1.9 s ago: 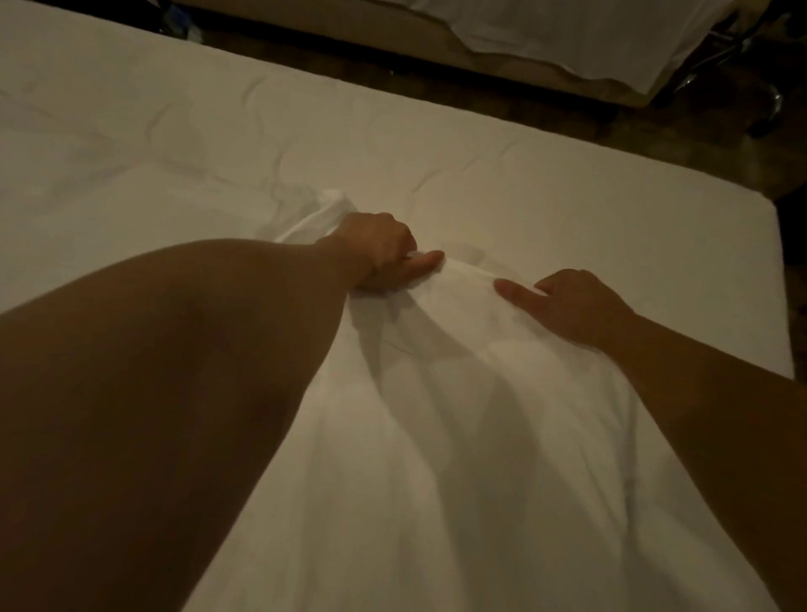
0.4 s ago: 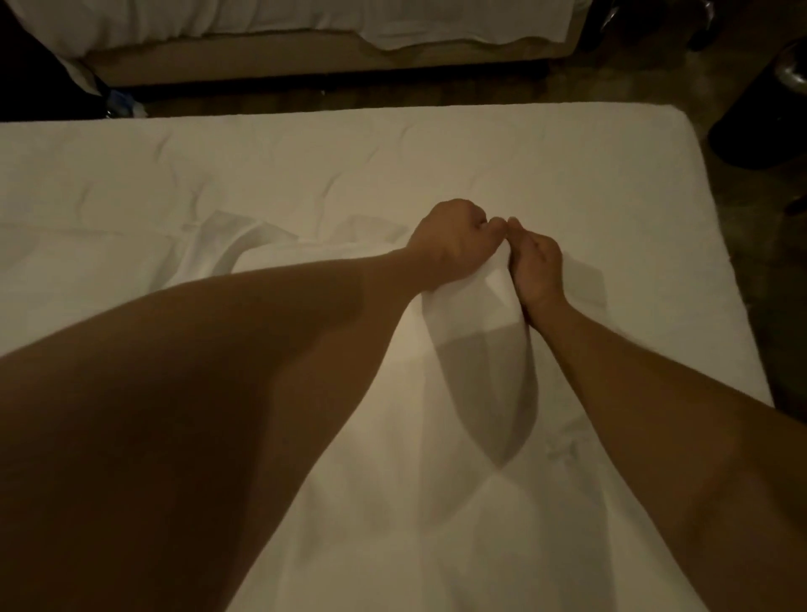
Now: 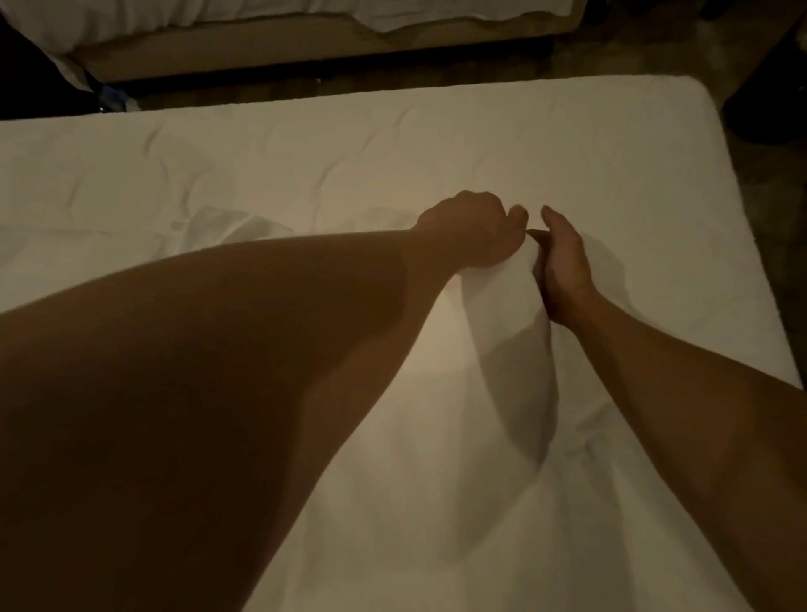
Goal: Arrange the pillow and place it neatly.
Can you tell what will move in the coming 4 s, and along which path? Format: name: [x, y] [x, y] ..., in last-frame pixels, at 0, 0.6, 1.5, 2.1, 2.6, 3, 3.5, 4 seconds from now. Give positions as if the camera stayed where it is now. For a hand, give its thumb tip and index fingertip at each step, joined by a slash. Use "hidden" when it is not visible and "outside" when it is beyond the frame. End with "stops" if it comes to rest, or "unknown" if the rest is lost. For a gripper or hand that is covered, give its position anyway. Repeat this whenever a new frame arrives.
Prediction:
white duvet: [416, 486] [424, 474] [426, 467] [439, 469] [361, 473] [328, 487] [248, 526] outside
left hand: [523, 202]/[494, 234] [517, 206]/[487, 240] [523, 210]/[498, 239] [533, 227]/[510, 249] [377, 213]/[361, 245] [334, 215]/[308, 221] [238, 361]/[240, 309] [162, 608]/[174, 501]
right hand: [528, 208]/[505, 239] [512, 202]/[515, 243] [544, 206]/[511, 247] [533, 216]/[509, 231] [419, 186]/[455, 212] [426, 193]/[470, 229] [412, 347]/[438, 299] outside/[403, 547]

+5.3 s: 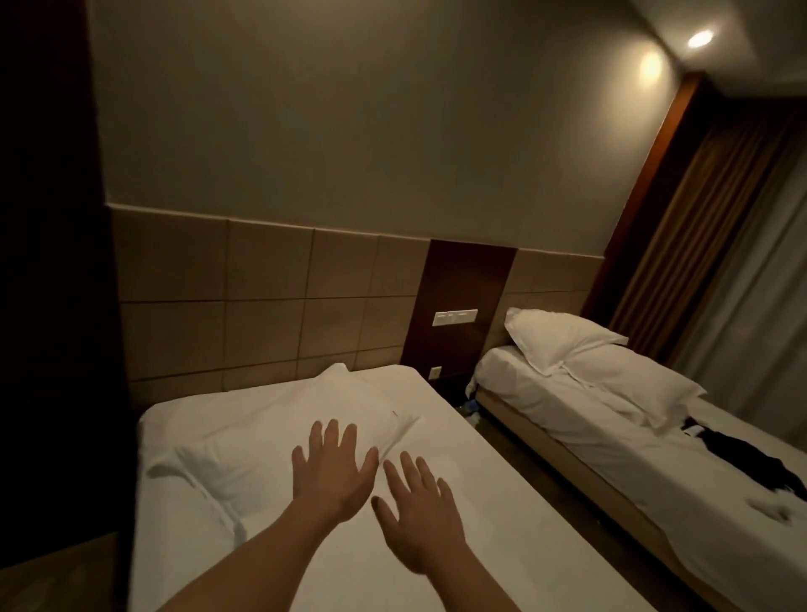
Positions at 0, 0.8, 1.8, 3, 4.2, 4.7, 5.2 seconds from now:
white duvet: [485, 555] [360, 556] [392, 588] outside outside outside outside
left hand: [372, 445]/[350, 419] [336, 483]/[325, 490] [356, 497]/[349, 521] outside outside outside outside
right hand: [375, 498]/[384, 450] [339, 491]/[341, 480] [364, 497]/[388, 521] outside outside outside outside

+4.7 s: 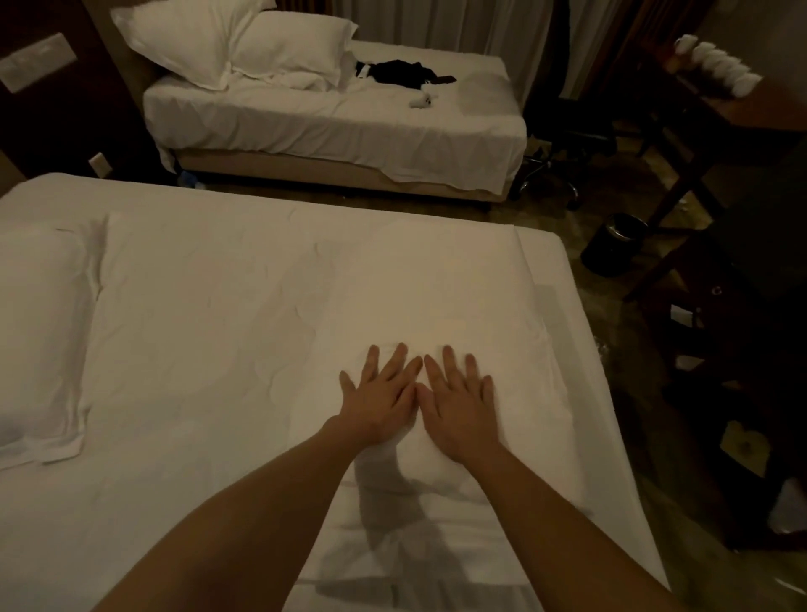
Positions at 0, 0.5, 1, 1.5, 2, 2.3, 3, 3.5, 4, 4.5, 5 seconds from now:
white duvet: [435, 397] [439, 340] [437, 334] [439, 342] [438, 375] [440, 388] [447, 407] [428, 414] [416, 424] [422, 470] [410, 523]
left hand: [415, 379]/[416, 351] [422, 288]/[418, 270] [414, 269]/[404, 251] [422, 277]/[408, 258] [421, 346]/[402, 320] [414, 394]/[390, 359] [435, 435]/[410, 392] [322, 432]/[289, 432] [296, 450]/[282, 475] [292, 461]/[304, 482] [281, 472]/[282, 448]
right hand: [423, 382]/[432, 350] [432, 288]/[434, 267] [457, 268]/[467, 252] [451, 283]/[460, 268] [447, 350]/[460, 327] [480, 405]/[493, 376] [474, 459]/[479, 416] [379, 443]/[391, 394] [349, 458]/[360, 415] [361, 463]/[373, 411] [297, 518]/[323, 462]

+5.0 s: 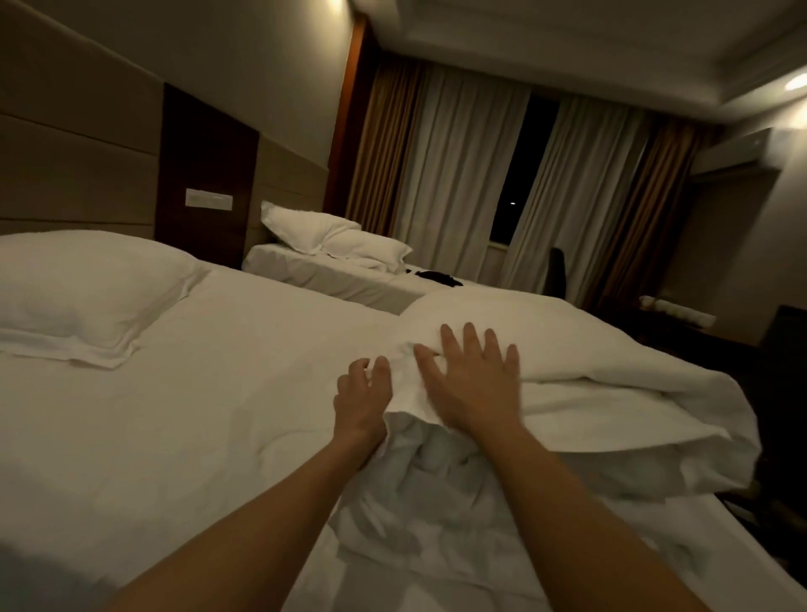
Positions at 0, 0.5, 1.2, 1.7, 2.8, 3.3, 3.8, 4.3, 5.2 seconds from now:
white duvet: [530, 435] [535, 430] [538, 420] [537, 391] [537, 408] [535, 405] [529, 397] [531, 404] [524, 404]
left hand: [378, 360]/[371, 361] [386, 376]/[375, 365] [390, 373]/[383, 373] [370, 343]/[399, 380] [360, 346]/[387, 373] [357, 373]/[375, 393] [357, 379]/[385, 411] [343, 367]/[363, 381] [327, 377]/[349, 394]
right hand: [417, 351]/[443, 325] [373, 358]/[403, 370] [398, 293]/[413, 342] [425, 296]/[430, 314] [402, 274]/[417, 313] [402, 294]/[414, 320] [402, 290]/[400, 316] [396, 289]/[404, 307] [395, 293]/[394, 313]

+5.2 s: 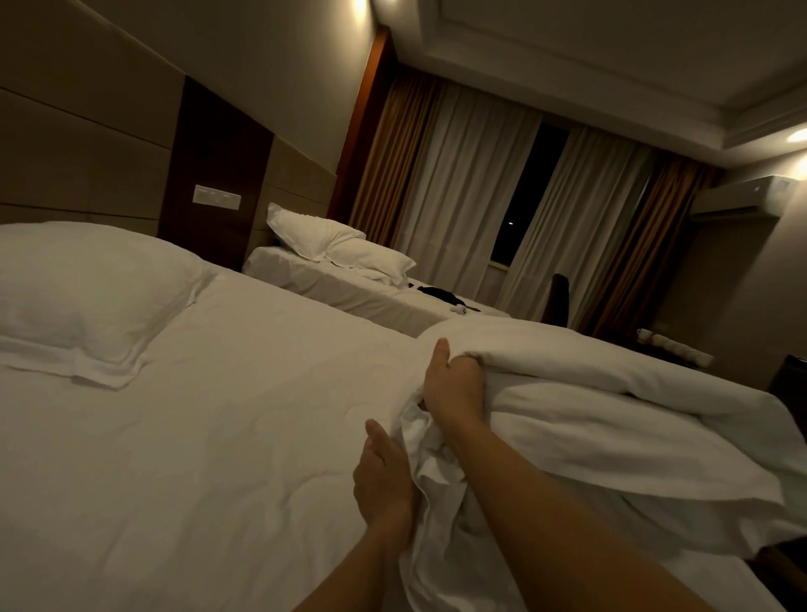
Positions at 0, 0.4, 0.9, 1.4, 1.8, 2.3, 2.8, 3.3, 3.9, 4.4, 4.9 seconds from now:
white duvet: [593, 473] [593, 461] [595, 473] [599, 467] [598, 472] [599, 467] [599, 481] [585, 474] [590, 488] [607, 492] [611, 504]
left hand: [370, 422]/[385, 437] [399, 421]/[425, 451] [376, 441]/[394, 456] [398, 427]/[401, 442] [392, 431]/[391, 438] [406, 404]/[433, 442] [426, 351]/[427, 378] [462, 302]/[455, 339] [494, 302]/[485, 337] [523, 296]/[509, 351] [510, 308]/[497, 360]
right hand: [450, 335]/[441, 353] [465, 321]/[445, 347] [415, 359]/[416, 398] [439, 332]/[433, 362] [435, 334]/[430, 374] [461, 320]/[450, 346] [473, 324]/[454, 350] [562, 334]/[557, 341] [686, 347]/[687, 386] [766, 410]/[754, 424] [751, 394]/[721, 421]

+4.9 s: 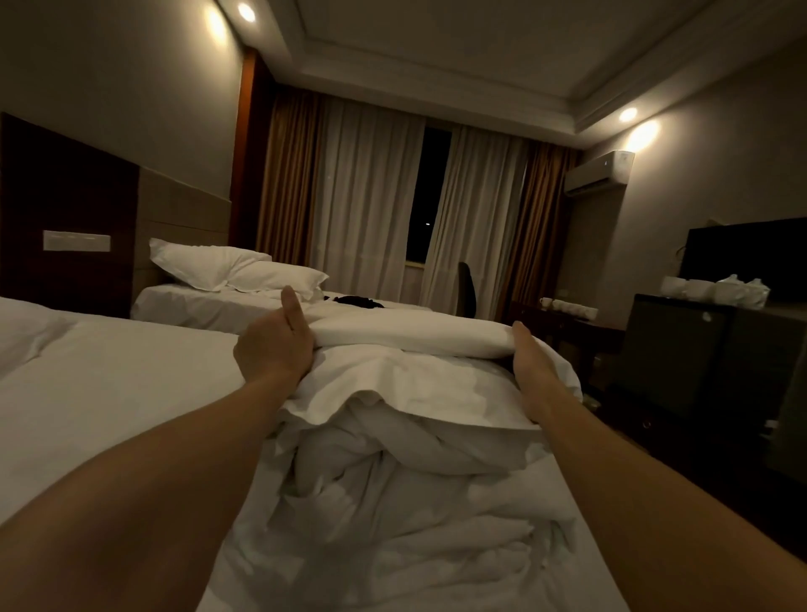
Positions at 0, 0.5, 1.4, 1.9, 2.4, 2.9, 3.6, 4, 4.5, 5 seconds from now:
white duvet: [410, 442] [410, 442] [405, 441] [407, 442] [411, 440] [415, 438] [411, 443] [404, 432] [384, 419] [403, 355]
left hand: [288, 287]/[295, 338] [287, 282]/[296, 330] [262, 277]/[281, 325] [290, 285]/[292, 332] [287, 279]/[292, 335] [303, 277]/[306, 329] [301, 274]/[303, 323] [287, 273]/[296, 321] [335, 280]/[321, 309] [378, 296]/[353, 317]
right hand: [509, 321]/[503, 350] [533, 354]/[520, 374] [537, 355]/[531, 365] [522, 329]/[502, 360] [537, 371]/[519, 395] [525, 351]/[511, 367] [534, 337]/[535, 361] [389, 319]/[387, 303] [418, 312]/[422, 316] [429, 318]/[440, 317]

